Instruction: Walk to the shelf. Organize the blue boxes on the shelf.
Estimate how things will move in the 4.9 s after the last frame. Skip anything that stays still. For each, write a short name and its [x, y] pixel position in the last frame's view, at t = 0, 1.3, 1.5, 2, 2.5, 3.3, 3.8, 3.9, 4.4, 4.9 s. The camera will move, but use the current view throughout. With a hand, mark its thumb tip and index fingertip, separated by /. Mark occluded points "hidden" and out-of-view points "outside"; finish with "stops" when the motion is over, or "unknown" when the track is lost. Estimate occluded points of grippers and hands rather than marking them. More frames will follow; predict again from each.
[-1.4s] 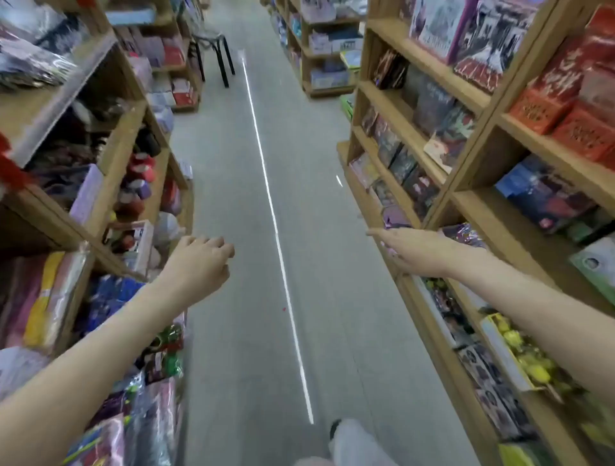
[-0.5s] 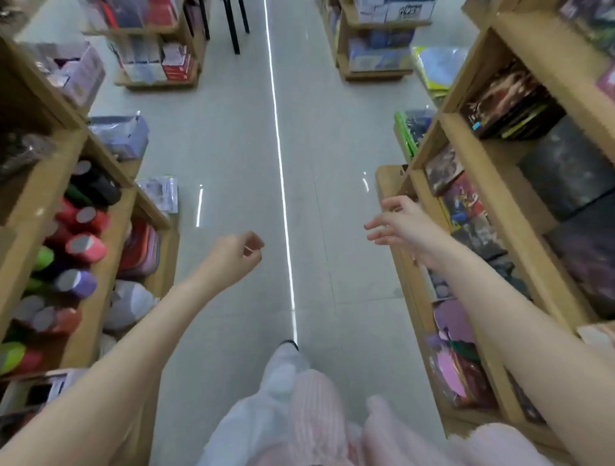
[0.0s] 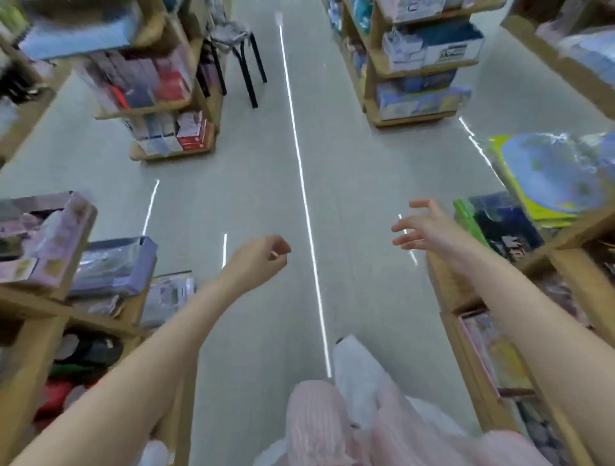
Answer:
left hand: [280, 256]/[287, 253] outside outside outside outside outside outside outside outside outside
right hand: [397, 224]/[404, 207] outside outside outside outside outside outside outside outside outside

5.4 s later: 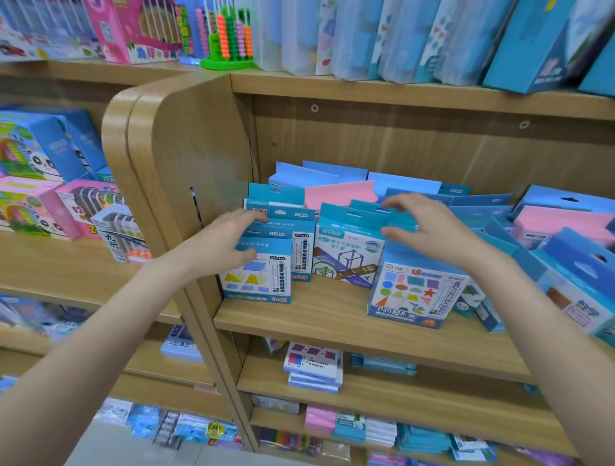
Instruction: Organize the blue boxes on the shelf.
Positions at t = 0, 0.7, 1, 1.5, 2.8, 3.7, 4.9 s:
blue box with yellow and blue shapes: [257, 269] [260, 263] [265, 257] stops
teal box with dark cube frame picture: [348, 248] [347, 222] [336, 262] [331, 258] stops
teal box with dark cube frame picture: [375, 208] [375, 208] [375, 208] [365, 216] [343, 216] stops
teal box with dark cube frame picture: [276, 194] [276, 194] [276, 194] [276, 194] [273, 216] [272, 203] [271, 198]
left hand: [259, 248]/[272, 215] [272, 257]/[276, 207] [274, 250]/[277, 208] [293, 258]/[292, 206] [271, 236]/[259, 233] [243, 242]/[253, 231] [264, 230]/[272, 214]
right hand: [380, 229]/[379, 204] [361, 185]/[362, 191] [342, 229]/[341, 233] [366, 205]/[366, 199] [273, 192]/[261, 192] [284, 194]/[268, 201] [338, 196]/[340, 177]

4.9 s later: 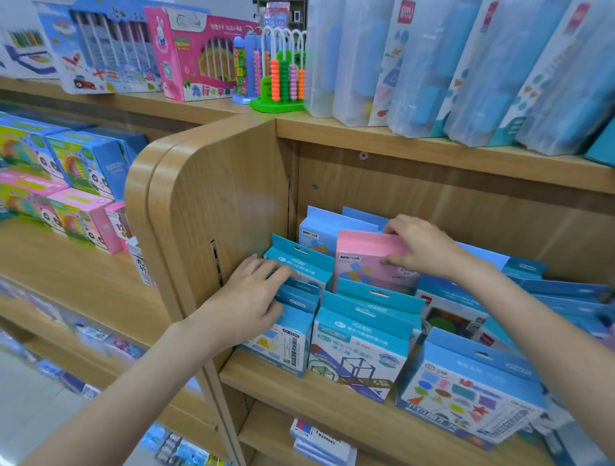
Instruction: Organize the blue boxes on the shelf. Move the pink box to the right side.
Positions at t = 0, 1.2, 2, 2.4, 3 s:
teal box with dark cube frame picture: [303, 255] [303, 255] [303, 255] [301, 257] [343, 253]
pink box with pinwheel picture: [375, 261] [604, 459] [567, 439] stops
left hand: [286, 292]/[300, 269] [408, 350]/[419, 329] [332, 300]/[346, 281] [288, 281]/[284, 282] [287, 279]/[282, 288]
right hand: [378, 256]/[383, 233] outside [441, 303]/[442, 274] [315, 256]/[311, 248] [366, 224]/[359, 223]

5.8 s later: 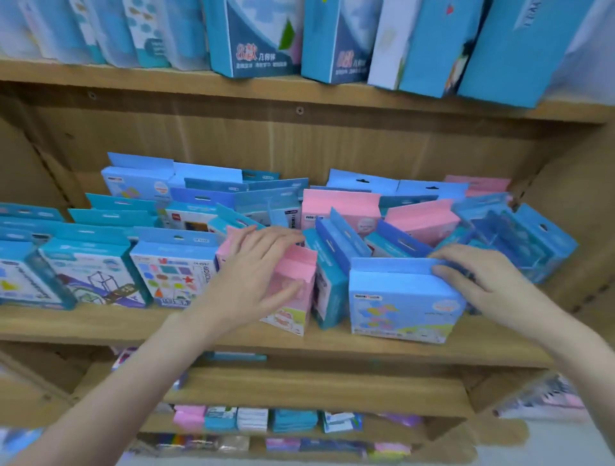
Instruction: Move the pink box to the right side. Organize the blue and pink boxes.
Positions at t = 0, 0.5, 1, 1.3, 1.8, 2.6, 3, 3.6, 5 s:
pink box with pinwheel picture: [279, 288] [259, 270] [265, 278] [271, 282] [269, 283] [270, 284] [266, 281] [249, 276] [249, 276]
light blue box with pinwheel picture: [404, 303] [390, 306] [390, 306] [390, 306] [412, 310] [407, 312] [360, 303] [372, 302] [372, 302]
blue box with parallelogram drawings: hidden hidden hidden hidden [495, 268] [495, 268] [495, 268] [502, 274] [555, 334]
teal box with blue tab and green circle: [329, 274] [329, 274] [329, 274] [326, 271] [335, 269] [339, 266] [335, 237] stops
left hand: [302, 276]/[303, 240] [352, 289]/[342, 261] [322, 300]/[313, 253] [312, 297]/[305, 249] [308, 290]/[299, 247] [300, 284]/[295, 235] [300, 284]/[293, 236] [364, 301]/[363, 250] [426, 301]/[408, 272]
right hand: [432, 267]/[426, 272] [413, 245]/[412, 246] [315, 249]/[335, 253] [340, 241]/[345, 249] [362, 248]/[372, 250] [378, 233]/[388, 244] [345, 224]/[341, 232] [508, 281]/[539, 262] [558, 326]/[550, 291]

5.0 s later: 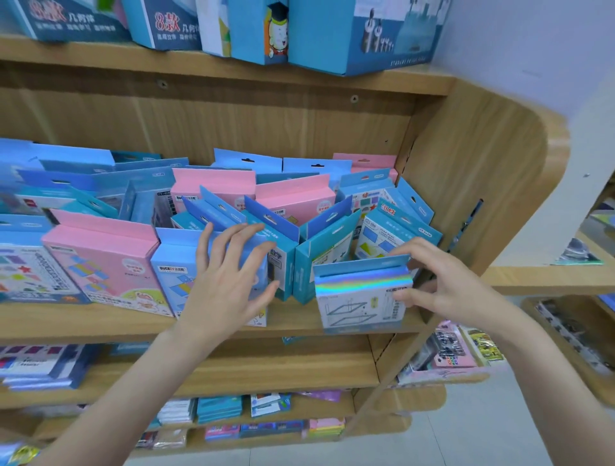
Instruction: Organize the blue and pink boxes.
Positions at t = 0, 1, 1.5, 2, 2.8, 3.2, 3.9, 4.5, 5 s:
blue box with parallelogram drawings: [363, 296] [382, 281] [390, 277] stops
teal box with blue tab and green circle: [197, 219] [197, 219] [203, 221] [199, 207] [361, 200] [307, 285] [312, 271] stops
teal box with blue tab and green circle: [274, 245] [274, 245] [274, 245] [274, 245] [274, 245] [274, 245] [274, 245] [264, 200] [271, 213]
left hand: [276, 275]/[264, 247] [260, 283]/[244, 232] [196, 286]/[171, 229] [186, 284]/[170, 234] [208, 282]/[196, 218] [245, 287]/[242, 226] [246, 272]/[228, 221] [238, 274]/[221, 224] [255, 258]/[237, 224]
right hand: [389, 290]/[381, 257] [359, 264]/[353, 206] [200, 214]/[232, 222] [214, 172]/[219, 173] [396, 145]/[397, 151] [325, 248]/[330, 254] [321, 229]/[327, 225] [278, 184]/[285, 195] [282, 193]/[283, 197]

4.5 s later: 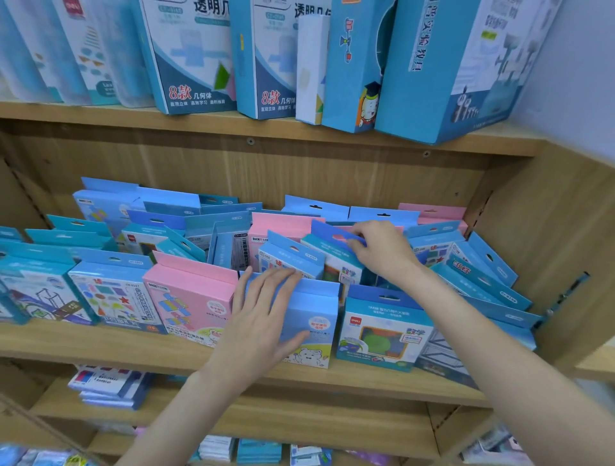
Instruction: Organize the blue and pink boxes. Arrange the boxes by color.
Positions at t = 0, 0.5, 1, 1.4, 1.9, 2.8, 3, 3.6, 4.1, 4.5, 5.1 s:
teal box with blue tab and green circle: [336, 252] [341, 263] [364, 264] [364, 264] [364, 264] [364, 264] [364, 264] [364, 264] hidden hidden hidden
teal box with green cube frame picture: [383, 323] [383, 323] [383, 323] [404, 270] [451, 251] [492, 231] [515, 249] [206, 193] outside outside [18, 294]
left hand: [310, 326]/[297, 274] [327, 311]/[309, 273] [330, 312]/[315, 273] [357, 306]/[355, 284] [354, 302]/[349, 292] [340, 289]/[338, 284] [345, 287]/[340, 281] [153, 292]/[150, 264] outside outside outside
right hand: [349, 235]/[355, 247] [351, 243]/[350, 246] [393, 237]/[387, 235] [413, 252]/[409, 245] [488, 195]/[488, 223] [535, 186]/[529, 166] [545, 202]/[547, 189] [255, 154]/[245, 134] [27, 146]/[14, 133] [1, 151]/outside [6, 253]/[12, 238]

